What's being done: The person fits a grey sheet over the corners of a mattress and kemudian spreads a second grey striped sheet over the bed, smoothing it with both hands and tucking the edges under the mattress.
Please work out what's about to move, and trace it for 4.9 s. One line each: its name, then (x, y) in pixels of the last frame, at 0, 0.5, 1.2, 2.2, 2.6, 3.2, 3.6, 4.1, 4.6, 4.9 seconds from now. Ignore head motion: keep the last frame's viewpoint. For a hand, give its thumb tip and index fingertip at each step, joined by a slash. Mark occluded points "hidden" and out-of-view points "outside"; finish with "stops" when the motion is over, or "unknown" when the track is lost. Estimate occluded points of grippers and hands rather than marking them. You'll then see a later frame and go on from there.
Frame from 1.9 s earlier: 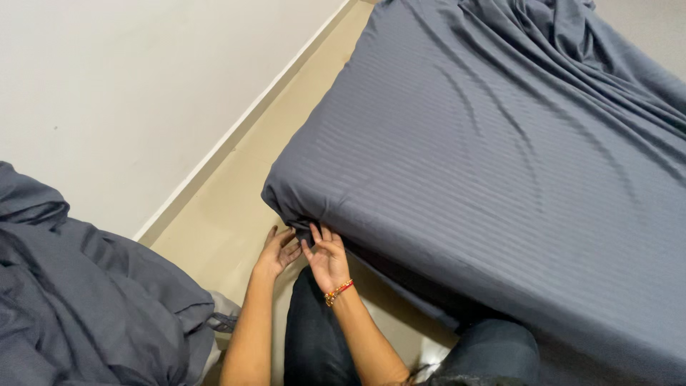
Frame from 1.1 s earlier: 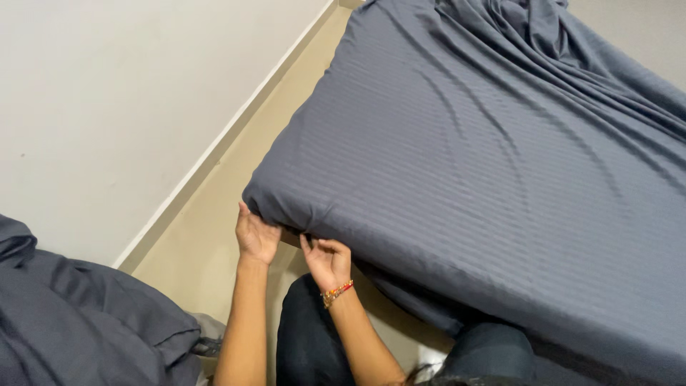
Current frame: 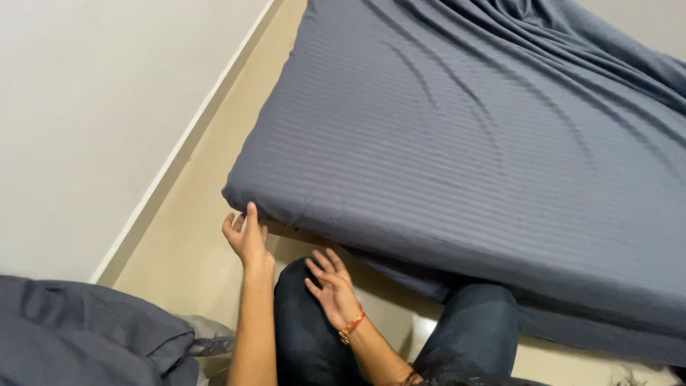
grey striped bed sheet: (463, 137) (438, 138) (420, 101) (449, 101) (449, 111) (439, 148) (467, 177) (484, 181) (470, 170) (480, 165)
left hand: (253, 209)/(234, 213) (321, 248)/(309, 236) (296, 224)/(285, 218) (284, 210)/(282, 199) (227, 190)/(228, 185) (255, 229)/(240, 227) (359, 269)/(358, 261) (401, 299)/(405, 282) (412, 288)/(401, 282) (407, 293)/(409, 277)
right hand: (323, 275)/(328, 251) (366, 266)/(368, 258) (327, 261)/(342, 231) (285, 233)/(285, 198) (284, 261)/(283, 223) (363, 260)/(365, 217) (377, 274)/(385, 265) (437, 315)/(441, 290) (408, 292)/(421, 283) (422, 311)/(439, 281)

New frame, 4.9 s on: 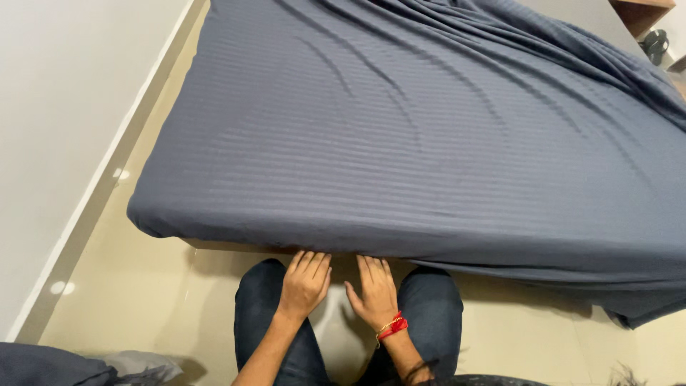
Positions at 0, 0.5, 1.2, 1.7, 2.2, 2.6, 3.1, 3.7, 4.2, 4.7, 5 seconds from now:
grey striped bed sheet: (391, 137) (381, 133) (389, 136) (371, 131) (371, 137) (415, 151) (435, 164) (423, 165) (414, 156) (408, 156) (405, 156)
left hand: (329, 268)/(329, 252) (330, 274)/(324, 249) (302, 255)/(284, 207) (218, 231)/(186, 207) (135, 235)/(125, 233) (363, 225)/(356, 196) (367, 220)/(357, 195) (374, 268)/(367, 249) (393, 290)/(399, 275) (394, 294)/(399, 274) (397, 289)/(399, 273)
right hand: (346, 283)/(360, 254) (330, 263)/(347, 252) (355, 258)/(352, 208) (355, 249)/(361, 214) (353, 254)/(365, 218) (368, 261)/(384, 228) (407, 299)/(420, 288) (394, 297)/(413, 276) (395, 314)/(416, 285) (406, 294)/(410, 269) (399, 290)/(411, 268)

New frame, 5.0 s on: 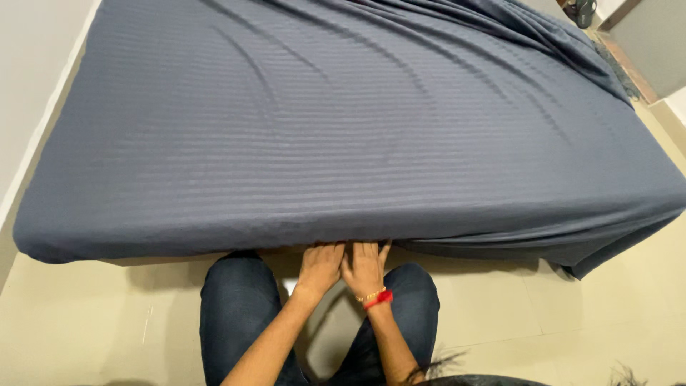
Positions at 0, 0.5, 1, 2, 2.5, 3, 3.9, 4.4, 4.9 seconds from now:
grey striped bed sheet: (334, 129) (340, 137) (329, 134) (335, 137) (336, 151) (321, 143) (326, 131) (341, 131) (357, 131)
left hand: (343, 256)/(342, 241) (330, 275)/(340, 260) (339, 269)/(345, 253) (341, 273)/(347, 255) (337, 267)/(346, 225) (337, 264)/(340, 228) (222, 222)/(205, 201) (100, 242)/(77, 240) (99, 256)/(113, 260)
right hand: (346, 258)/(355, 236) (341, 276)/(365, 254) (347, 261)/(354, 247) (375, 267)/(389, 248) (387, 283)/(400, 269) (354, 236)/(357, 212) (242, 263)/(230, 209) (255, 222)/(269, 175) (252, 231)/(262, 181)

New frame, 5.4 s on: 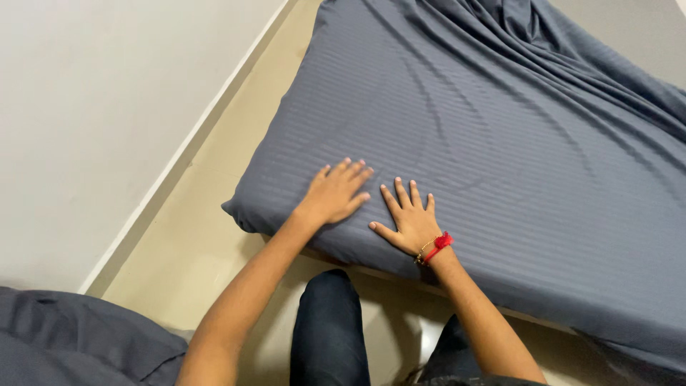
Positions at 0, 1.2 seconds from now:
grey striped bed sheet: (491, 174) (495, 189)
left hand: (367, 192)/(365, 166) (313, 159)/(310, 148)

